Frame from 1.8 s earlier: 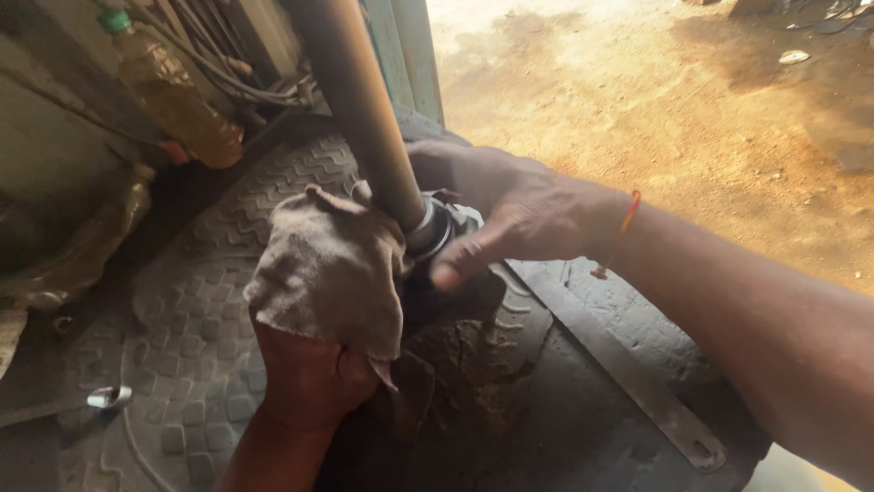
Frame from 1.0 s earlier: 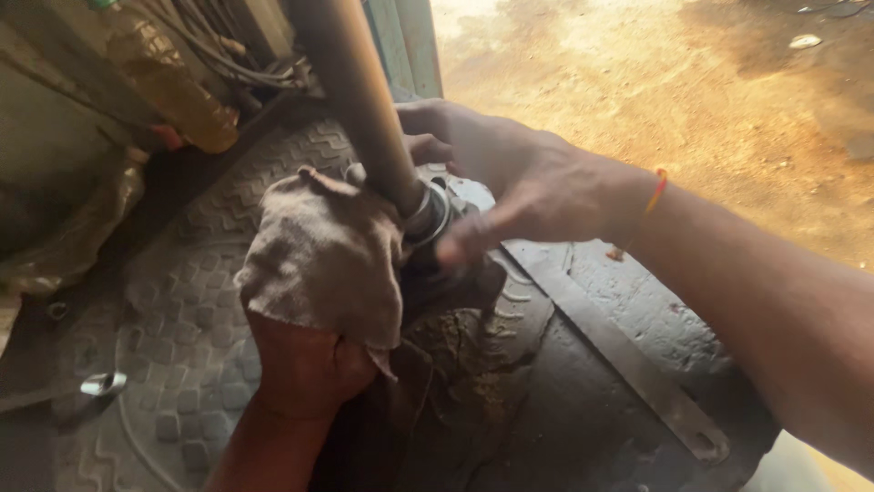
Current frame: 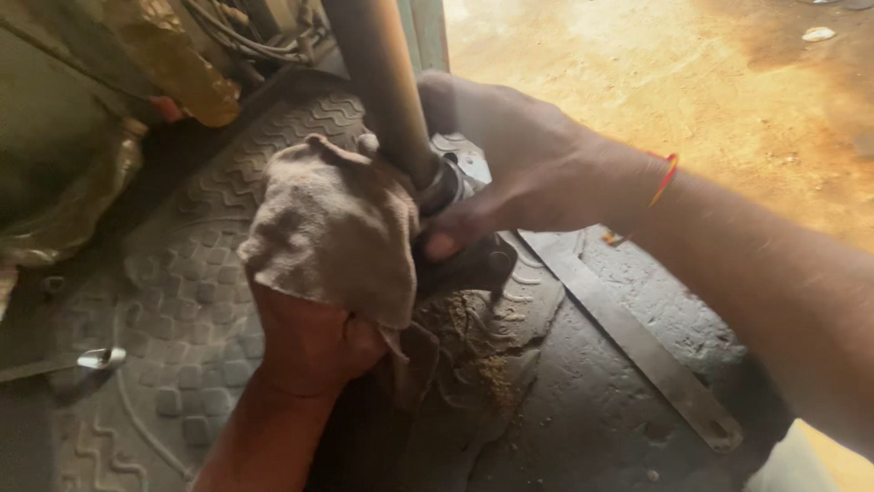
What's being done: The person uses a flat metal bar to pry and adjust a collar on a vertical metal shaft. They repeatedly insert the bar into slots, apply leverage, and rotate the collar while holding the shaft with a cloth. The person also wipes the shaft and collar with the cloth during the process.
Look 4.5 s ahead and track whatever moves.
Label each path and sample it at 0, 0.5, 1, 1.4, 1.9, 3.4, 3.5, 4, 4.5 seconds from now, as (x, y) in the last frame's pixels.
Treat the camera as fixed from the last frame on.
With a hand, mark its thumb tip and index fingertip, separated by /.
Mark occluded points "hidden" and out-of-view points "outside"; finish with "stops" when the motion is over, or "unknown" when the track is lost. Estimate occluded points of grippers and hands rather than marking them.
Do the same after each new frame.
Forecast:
grey-brown cloth rag: (339, 230) (316, 241) (301, 236) (274, 235) (290, 245) (183, 248) (131, 179) (325, 155) (349, 186)
metal shaft collar with bolt lugs: (444, 212) (436, 210) (435, 198) (426, 192) (433, 207) (421, 243) (421, 243) (439, 234) (444, 236)
left hand: (387, 262)/(384, 222) (379, 264)/(375, 215) (374, 245)/(374, 206) (372, 248)/(372, 198) (373, 255)/(370, 211) (114, 210)/(145, 197) (208, 183)/(219, 191) (432, 222)/(409, 213) (390, 181)/(378, 180)
right hand: (431, 259)/(385, 107) (434, 264)/(380, 144) (433, 252)/(371, 126) (428, 248)/(364, 106) (426, 258)/(364, 111) (467, 90)/(473, 30) (473, 99)/(485, 40) (459, 129)/(458, 83) (453, 145)/(453, 112)

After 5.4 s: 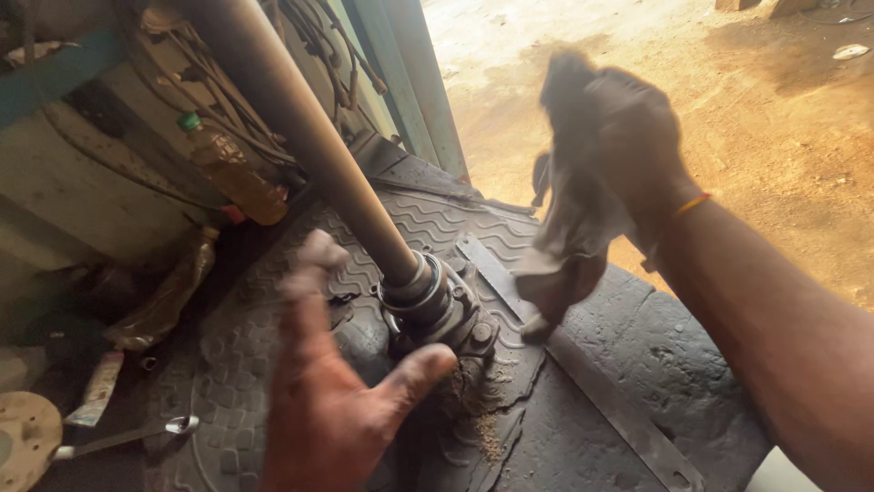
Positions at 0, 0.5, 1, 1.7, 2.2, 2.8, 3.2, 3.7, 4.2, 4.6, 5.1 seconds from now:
grey-brown cloth rag: (574, 219) (525, 281) (503, 268) (430, 292) stops
flat metal bar: (580, 366) (580, 366) (580, 366) (587, 373) (590, 346) (733, 424) (631, 277) (505, 95) (503, 91) (505, 91) (484, 112)
left hand: (452, 351)/(319, 236) (458, 349)/(390, 255) (458, 347)/(353, 248) (466, 349)/(335, 257) (465, 346)/(336, 251) (463, 341)/(332, 250) (476, 350)/(339, 256) (462, 345)/(329, 254) (454, 344)/(327, 255) (450, 344)/(333, 255) (452, 343)/(340, 252)
right hand: (576, 102)/(557, 99) (470, 228)/(470, 221) (448, 227)/(454, 185) (594, 399)/(574, 310) (606, 364)/(592, 277) (757, 439)/(663, 339) (647, 153)/(654, 84) (483, 151)/(476, 133) (500, 164)/(477, 139) (478, 168)/(473, 143) (468, 231)/(467, 200)

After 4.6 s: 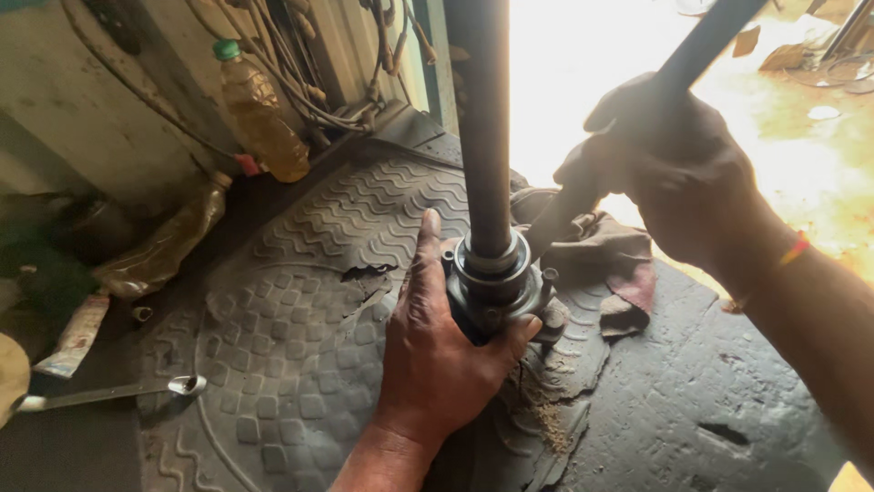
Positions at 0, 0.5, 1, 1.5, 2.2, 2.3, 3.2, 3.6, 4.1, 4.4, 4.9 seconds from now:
flat metal bar: (676, 75) (616, 97) (613, 95) (584, 81) (688, 90) (678, 89) (759, 206) (722, 277) (752, 285) (775, 252) (750, 267)
left hand: (529, 324)/(418, 215) (529, 324)/(423, 213) (531, 324)/(421, 216) (544, 319)/(443, 227) (540, 324)/(444, 234) (541, 322)/(440, 232) (540, 322)/(442, 230) (533, 325)/(440, 230) (538, 327)/(436, 227) (538, 329)/(435, 224) (538, 329)/(436, 220)
right hand: (597, 151)/(595, 126) (555, 215)/(546, 187) (552, 209)/(548, 177) (531, 199)/(520, 160) (550, 239)/(551, 215) (549, 249)/(549, 226) (575, 267)/(561, 263) (590, 295)/(584, 285) (584, 318)/(571, 310) (586, 288)/(567, 283) (561, 304)/(548, 287)

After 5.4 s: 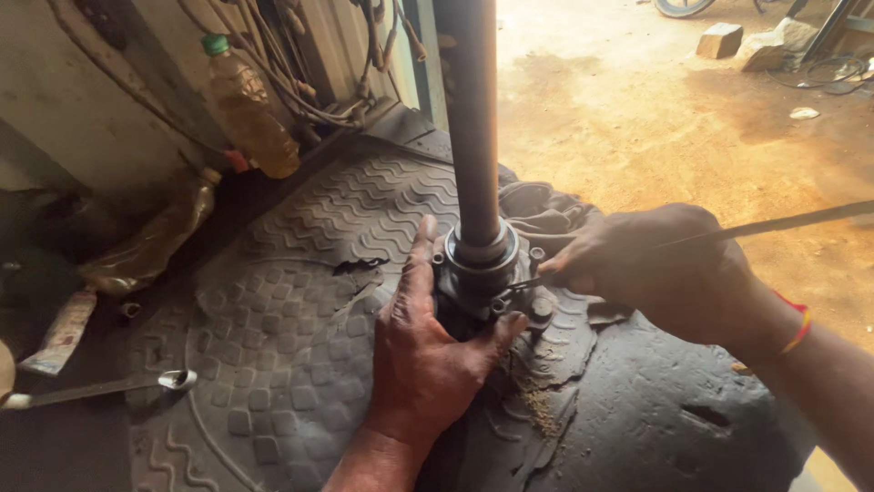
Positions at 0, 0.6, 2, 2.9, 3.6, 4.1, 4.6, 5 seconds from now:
flat metal bar: (731, 232) (643, 282) (746, 173) (726, 141) (763, 142) (756, 144) (745, 151) (749, 147)
left hand: (518, 316)/(420, 215) (522, 321)/(418, 223) (527, 317)/(430, 230) (534, 322)/(430, 235) (511, 322)/(426, 240) (513, 322)/(437, 245) stops
right hand: (560, 284)/(544, 272) (521, 312)/(512, 296) (579, 266)/(569, 258) (571, 252)/(553, 242) (585, 247)/(560, 234) (593, 248)/(577, 235) (578, 259)/(558, 245) (574, 255)/(554, 240)

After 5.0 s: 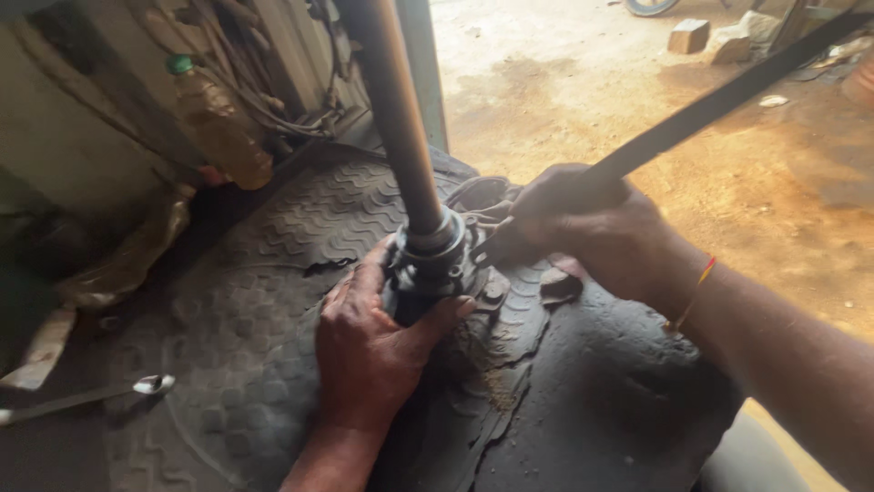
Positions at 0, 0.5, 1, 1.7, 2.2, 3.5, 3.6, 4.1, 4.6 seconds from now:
flat metal bar: (683, 124) (674, 106) (669, 100) (692, 110) (670, 114) (688, 227) (687, 207) (688, 227) (679, 264)
left hand: (476, 301)/(403, 236) (484, 303)/(378, 219) (476, 304)/(374, 215) (420, 292)/(400, 282) (434, 293)/(416, 284) (475, 311)/(374, 202) stops
right hand: (531, 238)/(513, 225) (530, 224)/(512, 218) (530, 211)/(518, 214) (514, 222)/(506, 219) (522, 222)/(514, 223) (513, 248)/(502, 240) (514, 253)/(506, 245) (522, 240)/(505, 237) (513, 258)/(500, 249)

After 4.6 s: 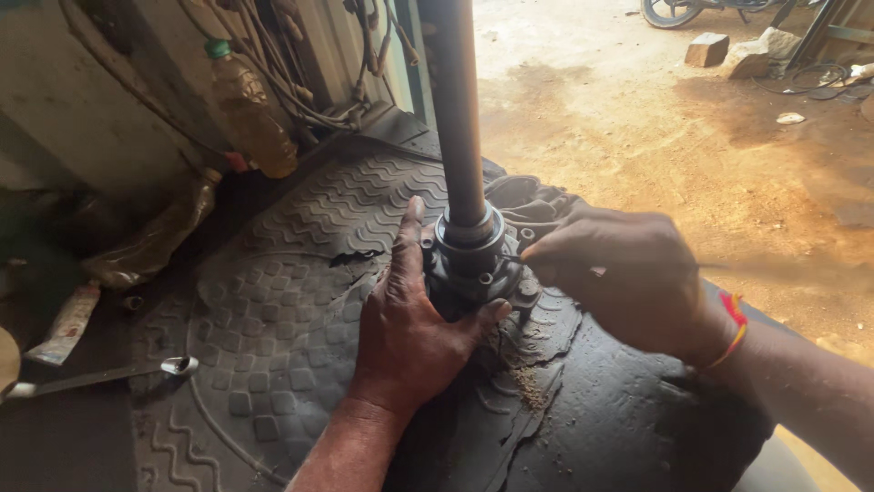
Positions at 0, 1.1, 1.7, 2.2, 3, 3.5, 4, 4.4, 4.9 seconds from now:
flat metal bar: (717, 268) (730, 227) (711, 180) (685, 135) (690, 164) (705, 185) (731, 131) (716, 141) (703, 136)
left hand: (505, 306)/(407, 197) (501, 307)/(402, 197) (498, 305)/(407, 195) (491, 309)/(413, 192) (493, 309)/(412, 197) (492, 309)/(418, 204) (505, 308)/(435, 213) (509, 307)/(439, 216) (514, 311)/(436, 221)
right hand: (547, 257)/(535, 248) (548, 247)/(535, 238) (556, 244)/(541, 233) (542, 234)/(524, 230) (512, 252)/(503, 254) (530, 241)/(522, 246) (601, 204)/(574, 214) (567, 241)/(548, 224) (569, 220)/(543, 214)

